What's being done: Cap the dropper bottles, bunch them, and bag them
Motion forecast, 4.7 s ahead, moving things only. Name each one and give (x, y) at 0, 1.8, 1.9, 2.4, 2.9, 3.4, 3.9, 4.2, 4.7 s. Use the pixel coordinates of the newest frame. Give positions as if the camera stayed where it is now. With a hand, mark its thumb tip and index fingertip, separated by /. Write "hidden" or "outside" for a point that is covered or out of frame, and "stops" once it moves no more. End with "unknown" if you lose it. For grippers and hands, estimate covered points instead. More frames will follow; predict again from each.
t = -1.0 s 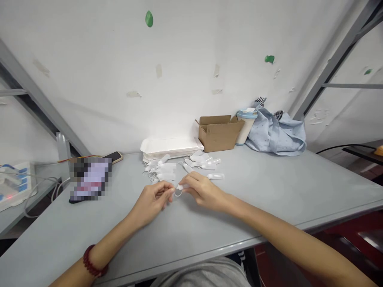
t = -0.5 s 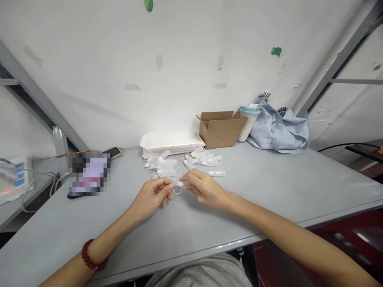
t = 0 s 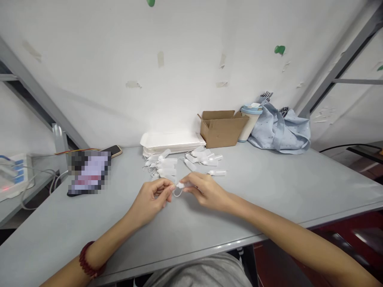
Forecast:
small translucent dropper bottle: (218, 173) (207, 168) (209, 168) (215, 172) (210, 167) (194, 176) (194, 179) stops
right hand: (186, 188)/(182, 186) (201, 170)/(204, 170) (202, 169)/(204, 170) (212, 180)/(211, 169) (206, 170)/(206, 170) (193, 176)/(194, 185) (194, 176)/(199, 187) (191, 177)/(193, 188) (191, 176)/(193, 189)

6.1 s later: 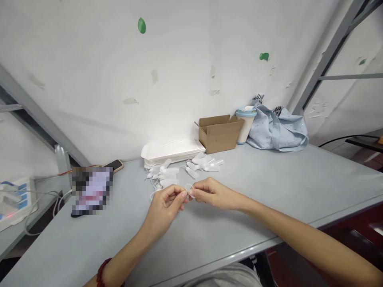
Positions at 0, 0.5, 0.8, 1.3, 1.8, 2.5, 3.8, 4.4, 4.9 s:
small translucent dropper bottle: (194, 194) (194, 187) (194, 193) (193, 191) (194, 188) (194, 193) (169, 173) hidden hidden
left hand: (189, 191)/(189, 200) (185, 185)/(188, 195) (189, 190)/(190, 200) (189, 190)/(187, 200) (186, 187)/(185, 197) (190, 195)/(188, 205) (157, 170)/(154, 165) (177, 183)/(180, 175) (176, 183)/(180, 188)
right hand: (189, 192)/(197, 203) (190, 186)/(200, 198) (191, 191)/(200, 201) (190, 191)/(196, 202) (190, 187)/(195, 199) (189, 196)/(203, 205) (196, 183)/(193, 182) (198, 171)/(204, 171) (198, 172)/(198, 169)

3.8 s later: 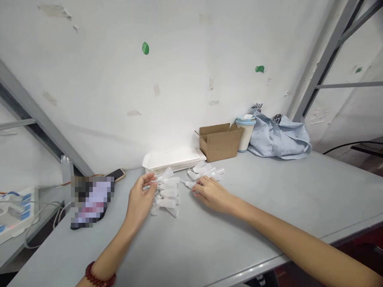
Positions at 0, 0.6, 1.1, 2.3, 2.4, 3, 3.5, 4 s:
small translucent dropper bottle: (191, 185) (194, 179) (195, 181) (193, 190) (192, 190) (192, 195) (191, 186) (189, 190)
left hand: (157, 180)/(154, 175) (177, 194)/(180, 185) (176, 194)/(179, 198) (180, 200)/(183, 208) (180, 201)/(183, 210) (182, 205)/(180, 223) (176, 196)/(181, 200) (178, 199)/(180, 210)
right hand: (196, 193)/(193, 192) (198, 181)/(203, 182) (198, 183)/(197, 179) (197, 186)/(196, 187) (197, 188)/(195, 188) (197, 192)/(191, 191) (198, 185)/(193, 181) (196, 189)/(191, 186)

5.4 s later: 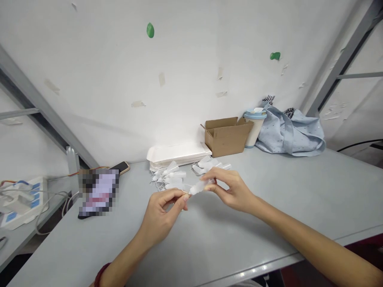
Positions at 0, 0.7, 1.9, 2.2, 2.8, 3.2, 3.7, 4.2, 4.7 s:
small translucent dropper bottle: (199, 187) (198, 189) (174, 194) (174, 194) hidden hidden hidden hidden hidden
small translucent dropper bottle: hidden hidden hidden (205, 168) (204, 166) (203, 168) (200, 175) (196, 179) (197, 178)
left hand: (187, 196)/(189, 208) (186, 195)/(186, 205) (162, 172)/(160, 172) (168, 177)/(168, 174) (175, 184)/(176, 181) (180, 185)/(180, 180) (177, 181)/(180, 185) (181, 184)/(184, 189) (181, 184)/(184, 190)
right hand: (206, 185)/(201, 183) (203, 188)/(200, 185) (199, 185)/(197, 178) (202, 180)/(200, 180) (206, 168)/(206, 165) (208, 167)/(207, 165) (206, 173)/(204, 172) (204, 177)/(202, 175) (205, 176)/(202, 175)

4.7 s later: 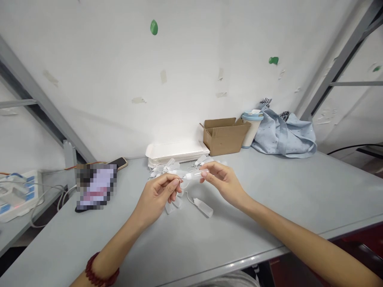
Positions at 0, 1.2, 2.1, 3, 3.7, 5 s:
small translucent dropper bottle: (195, 175) (195, 177) (192, 184) (179, 176) (176, 179) hidden
small translucent dropper bottle: (203, 207) (203, 207) (203, 207) (203, 207) (203, 192) (203, 187)
left hand: (180, 180)/(182, 185) (180, 181)/(182, 190) (181, 186)/(180, 197) (168, 178)/(164, 189) (160, 174)/(161, 177) (184, 185)/(183, 194)
right hand: (203, 172)/(200, 172) (202, 173)/(201, 175) (197, 183)/(199, 184) (192, 207)/(196, 184) (202, 195)/(202, 195) (199, 186)/(199, 193)

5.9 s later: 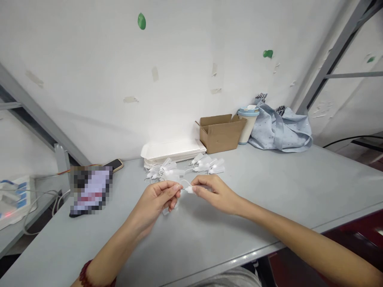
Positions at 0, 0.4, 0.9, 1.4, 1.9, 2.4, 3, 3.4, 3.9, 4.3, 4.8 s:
small translucent dropper bottle: (194, 189) (192, 191) (192, 193) (192, 190) (192, 191) (192, 192) (193, 191) (167, 161) (167, 165) hidden hidden
small translucent dropper bottle: hidden hidden hidden hidden hidden hidden hidden hidden (200, 158) (194, 154) (190, 165)
left hand: (181, 185)/(181, 195) (181, 186)/(181, 195) (182, 187)/(182, 199) (180, 183)/(182, 194) (179, 190)/(181, 197) (179, 191)/(182, 201) (181, 192)/(184, 194) (154, 170)/(154, 172) (151, 168)/(150, 164) (149, 168)/(149, 162) (163, 176)/(164, 167)
right hand: (194, 188)/(193, 195) (190, 191)/(186, 194) (190, 194)/(185, 196) (189, 191)/(183, 194) (190, 191)/(183, 194) (190, 192)/(184, 197) (189, 188)/(188, 195) (203, 165)/(201, 163) (204, 162)/(196, 159) (198, 158)/(193, 162) (188, 166)/(183, 168)

